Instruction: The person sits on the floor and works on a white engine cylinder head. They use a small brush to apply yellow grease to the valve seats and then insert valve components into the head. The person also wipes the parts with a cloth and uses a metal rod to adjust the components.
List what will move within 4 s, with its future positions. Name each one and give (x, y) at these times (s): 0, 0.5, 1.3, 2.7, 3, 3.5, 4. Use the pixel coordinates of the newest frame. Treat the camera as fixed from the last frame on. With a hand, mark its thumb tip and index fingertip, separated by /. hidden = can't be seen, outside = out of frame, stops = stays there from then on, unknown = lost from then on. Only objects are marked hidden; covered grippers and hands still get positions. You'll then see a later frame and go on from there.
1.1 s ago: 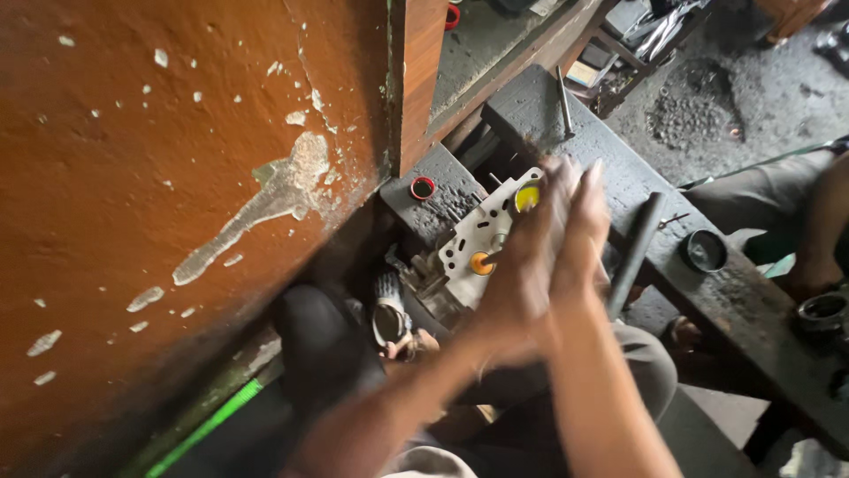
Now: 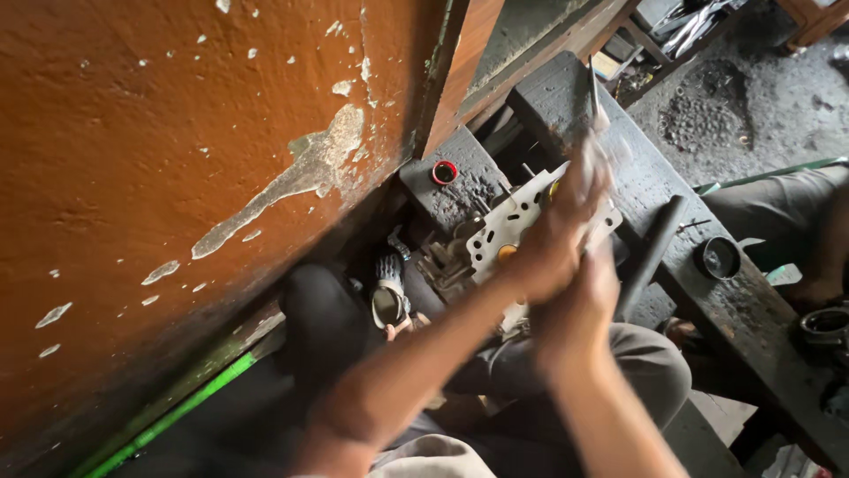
valve lapping stick with orange suction cup: (508, 251) (545, 255) (538, 254) (545, 262) (550, 259) (534, 265) (527, 268)
left hand: (608, 199)/(591, 132) (492, 349)/(472, 297) (328, 284)/(330, 279) (327, 287)/(331, 284) (329, 288)/(332, 286) (342, 288)/(342, 283) (448, 230)/(447, 219)
right hand: (616, 219)/(594, 183) (624, 218)/(604, 190) (573, 261)/(593, 245) (562, 289)/(565, 252) (593, 252)/(583, 239) (572, 260)/(582, 243) (552, 259)/(554, 252)

